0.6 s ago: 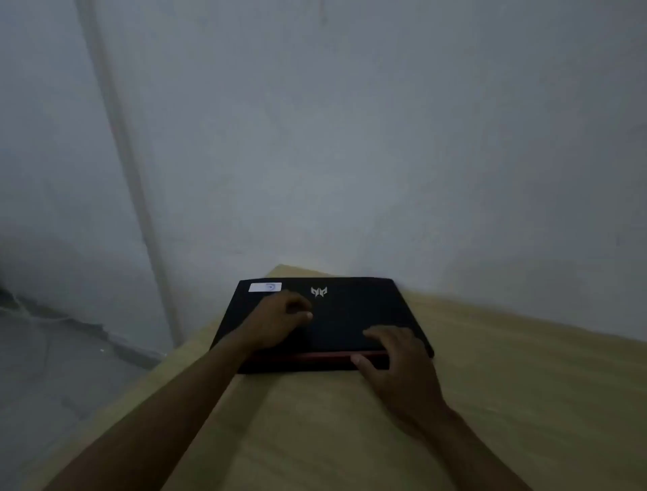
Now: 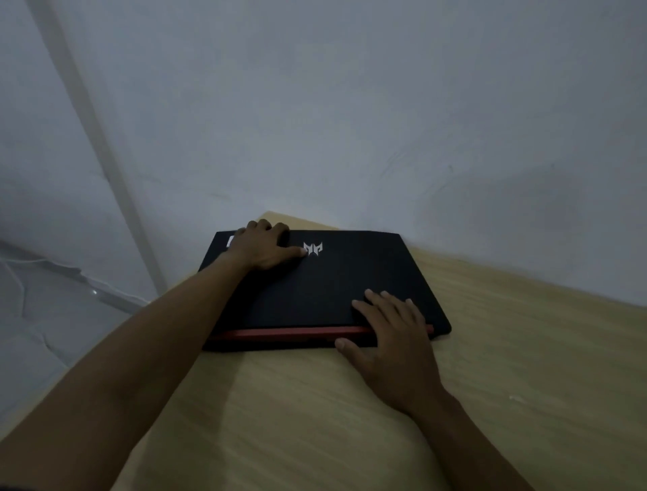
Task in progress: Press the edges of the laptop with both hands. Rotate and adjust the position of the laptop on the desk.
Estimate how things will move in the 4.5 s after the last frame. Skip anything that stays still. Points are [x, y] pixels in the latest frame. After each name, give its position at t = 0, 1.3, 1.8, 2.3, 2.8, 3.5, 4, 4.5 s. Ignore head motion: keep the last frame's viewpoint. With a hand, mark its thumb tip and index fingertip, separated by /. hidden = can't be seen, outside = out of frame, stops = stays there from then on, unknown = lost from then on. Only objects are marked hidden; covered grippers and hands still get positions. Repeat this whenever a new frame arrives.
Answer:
black laptop with red hinge: [318, 281] [361, 431] [380, 430] [430, 457] [423, 445] [445, 457] [482, 479] [476, 475]
left hand: [304, 250]/[283, 235] [328, 378]/[258, 376] [338, 392]/[273, 392] [366, 412]/[305, 399] [375, 331]/[346, 292] [378, 339]/[334, 297] [387, 371]/[329, 324] [432, 375]/[407, 317]
right hand: [340, 336]/[352, 298] [468, 401]/[483, 371] [459, 402]/[472, 354] [507, 433]/[508, 382] outside/[536, 451] outside/[599, 476] outside outside

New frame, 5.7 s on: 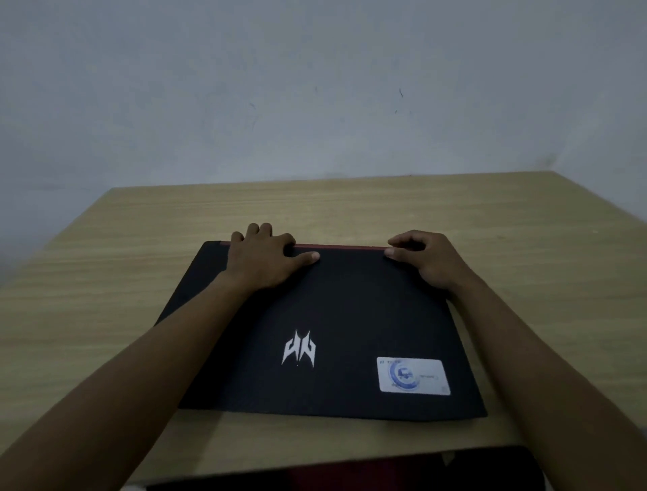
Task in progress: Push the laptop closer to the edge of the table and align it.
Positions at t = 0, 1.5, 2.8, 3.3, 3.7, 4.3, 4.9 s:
black laptop with red hinge: [323, 316] [333, 322] [338, 333] [335, 333] [329, 334] [324, 338] [325, 339]
left hand: [316, 254]/[289, 246] [308, 262]/[270, 255] [315, 263]/[273, 262] [267, 263]/[257, 259] [227, 264]/[223, 262] stops
right hand: [386, 250]/[389, 244] [391, 250]/[398, 245] [398, 256]/[405, 250] stops

